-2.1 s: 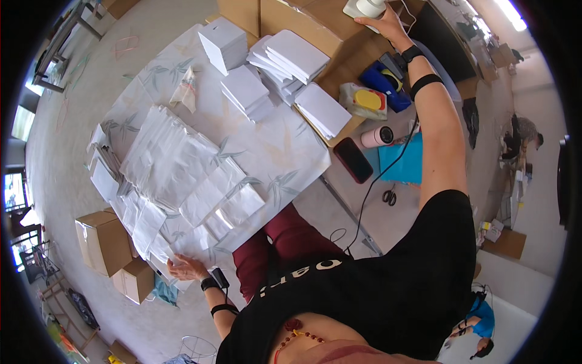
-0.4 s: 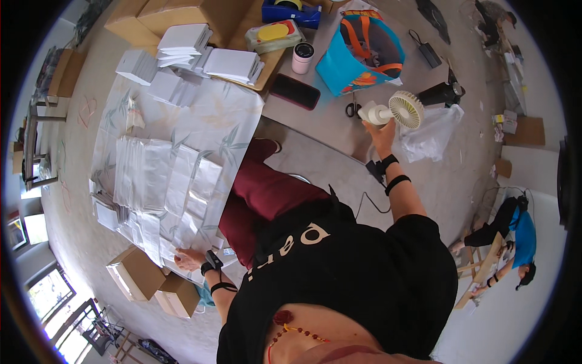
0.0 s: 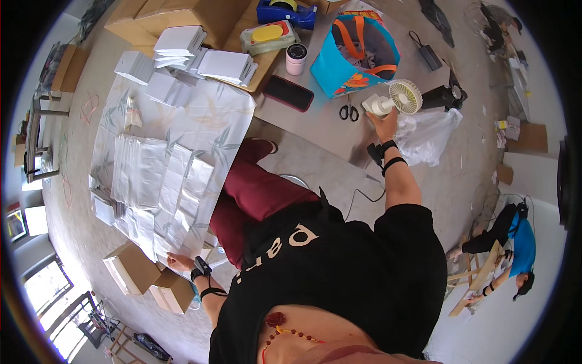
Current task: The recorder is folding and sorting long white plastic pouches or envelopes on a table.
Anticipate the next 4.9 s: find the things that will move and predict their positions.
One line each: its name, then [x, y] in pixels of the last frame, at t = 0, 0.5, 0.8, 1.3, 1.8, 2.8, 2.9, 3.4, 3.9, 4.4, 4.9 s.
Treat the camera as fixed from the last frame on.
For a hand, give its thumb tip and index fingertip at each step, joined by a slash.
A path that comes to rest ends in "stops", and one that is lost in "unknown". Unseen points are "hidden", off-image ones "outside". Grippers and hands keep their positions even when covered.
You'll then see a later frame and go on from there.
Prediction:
long white plastic pouch: [179, 226] [179, 226] [179, 226] [179, 226] [176, 232] [160, 227] [159, 219] [181, 190] [184, 183] [189, 180] [190, 179]
left hand: [165, 251]/[169, 255] [171, 254]/[173, 257] [174, 251]/[174, 251] [180, 239]/[176, 252] [175, 246]/[177, 250] [180, 208]/[159, 225] [191, 212]/[168, 231] [198, 207]/[187, 207] [198, 204]/[189, 204] stops
right hand: [367, 113]/[388, 103] [367, 108]/[387, 96] [357, 125]/[372, 115] [210, 175]/[202, 173] [205, 184]/[192, 180] [159, 199]/[159, 193] [159, 187]/[159, 181] [189, 141]/[189, 138] [203, 123]/[203, 120] [218, 116]/[218, 114] [227, 115]/[227, 112]

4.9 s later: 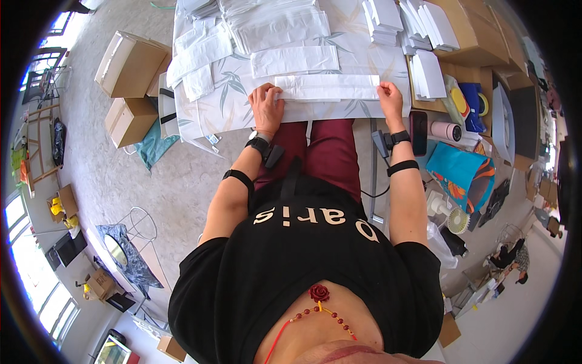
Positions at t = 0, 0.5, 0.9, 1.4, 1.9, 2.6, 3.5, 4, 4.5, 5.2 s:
left hand: [280, 100]/[280, 91] [280, 100]/[280, 92] [280, 100]/[279, 91] [267, 91]/[265, 93] [277, 88]/[276, 86] [299, 89]/[293, 86] [276, 85]/[273, 76] [308, 103]/[304, 79] [313, 112]/[307, 83] [296, 95]/[290, 83]
right hand: [377, 86]/[378, 84] [378, 86]/[385, 81] [304, 90]/[304, 82] [299, 95]/[298, 79] [295, 98]/[295, 79] [308, 97]/[311, 76] [333, 86]/[337, 75] [336, 86]/[337, 74] [336, 87]/[338, 74] [322, 93]/[323, 86]

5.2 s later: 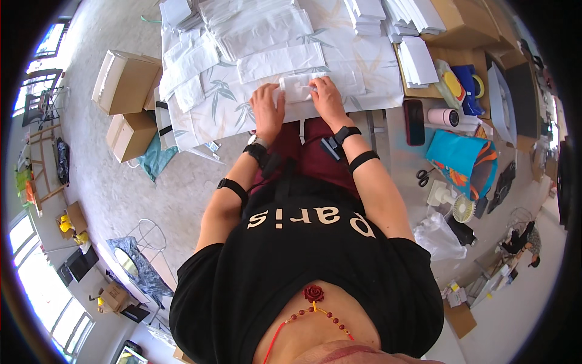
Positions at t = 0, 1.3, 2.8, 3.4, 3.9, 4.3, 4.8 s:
long white plastic pouch: [316, 85] [313, 86] [313, 85] [344, 82] stops
left hand: [285, 96]/[278, 85] [286, 92]/[281, 92] [284, 88]/[280, 91] [305, 66]/[305, 60] [307, 61]/[304, 58] [309, 62]/[305, 59] [305, 59]/[302, 58]

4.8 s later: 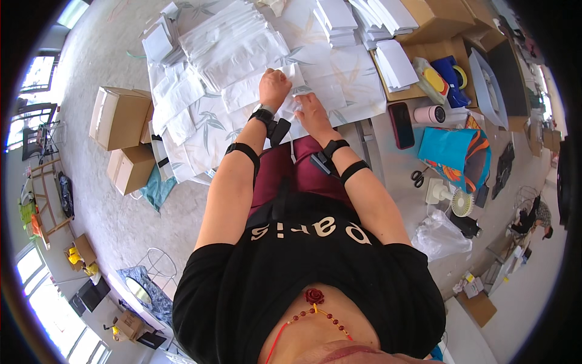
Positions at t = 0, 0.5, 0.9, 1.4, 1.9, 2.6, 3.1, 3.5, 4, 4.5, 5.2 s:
long white plastic pouch: [255, 87] [225, 81] [224, 99] [252, 129] [246, 132] [251, 130] [248, 128] [251, 125] [254, 120] [253, 119] [247, 122]
left hand: [286, 80]/[284, 79] [219, 82]/[220, 80] [232, 101]/[229, 95] [260, 114]/[262, 110] [255, 118]/[255, 116] [254, 114]/[252, 111] [225, 130]/[213, 134] [241, 129]/[225, 126] [238, 124]/[224, 124] [237, 121]/[223, 122] [275, 117]/[274, 105]
right hand: [298, 112]/[296, 98] [298, 111]/[296, 98] [298, 110]/[296, 97] [267, 116]/[267, 108] [265, 117]/[266, 109] [276, 109]/[277, 106] [306, 111]/[308, 109] [307, 109]/[309, 109] [312, 108]/[315, 108] stops

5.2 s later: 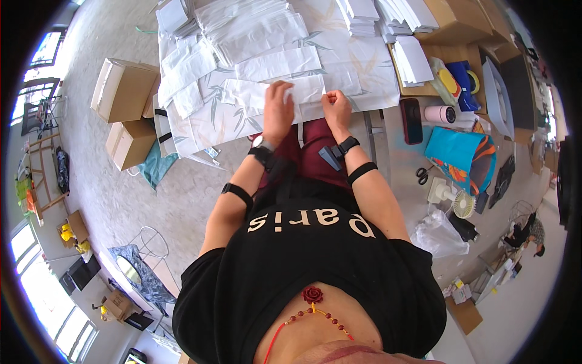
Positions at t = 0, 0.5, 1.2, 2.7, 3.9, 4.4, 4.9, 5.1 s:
long white plastic pouch: [342, 81] [339, 84] [334, 84] [338, 83] [307, 87] stops
left hand: [288, 97]/[288, 84] [314, 92]/[314, 79] [323, 97]/[321, 79] [323, 97]/[320, 78] [291, 85]/[289, 89] [288, 87]/[283, 88] stops
right hand: [324, 95]/[328, 95] [338, 90]/[345, 87] [351, 84]/[355, 82] [353, 85]/[356, 83] [302, 100]/[305, 93] [325, 84]/[325, 79] [321, 84]/[320, 78] [321, 88]/[319, 78]

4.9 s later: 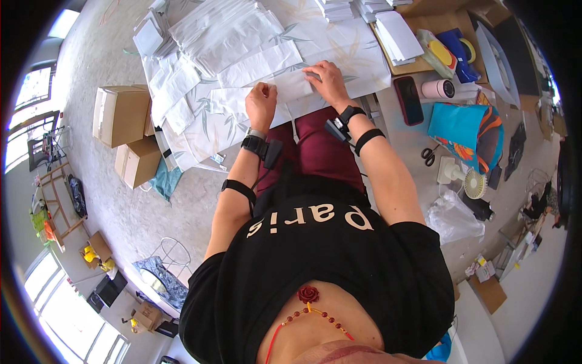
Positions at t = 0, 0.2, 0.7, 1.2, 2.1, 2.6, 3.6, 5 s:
long white plastic pouch: [235, 100] [235, 100] [235, 100] [235, 100] [235, 100] [231, 104] [233, 97] [293, 84]
left hand: [274, 87]/[268, 90] [274, 87]/[268, 91] [298, 105]/[288, 84] unknown
right hand: [307, 78]/[304, 71] [308, 81]/[304, 71] [309, 86]/[303, 71] [321, 169]/[267, 157] outside unknown

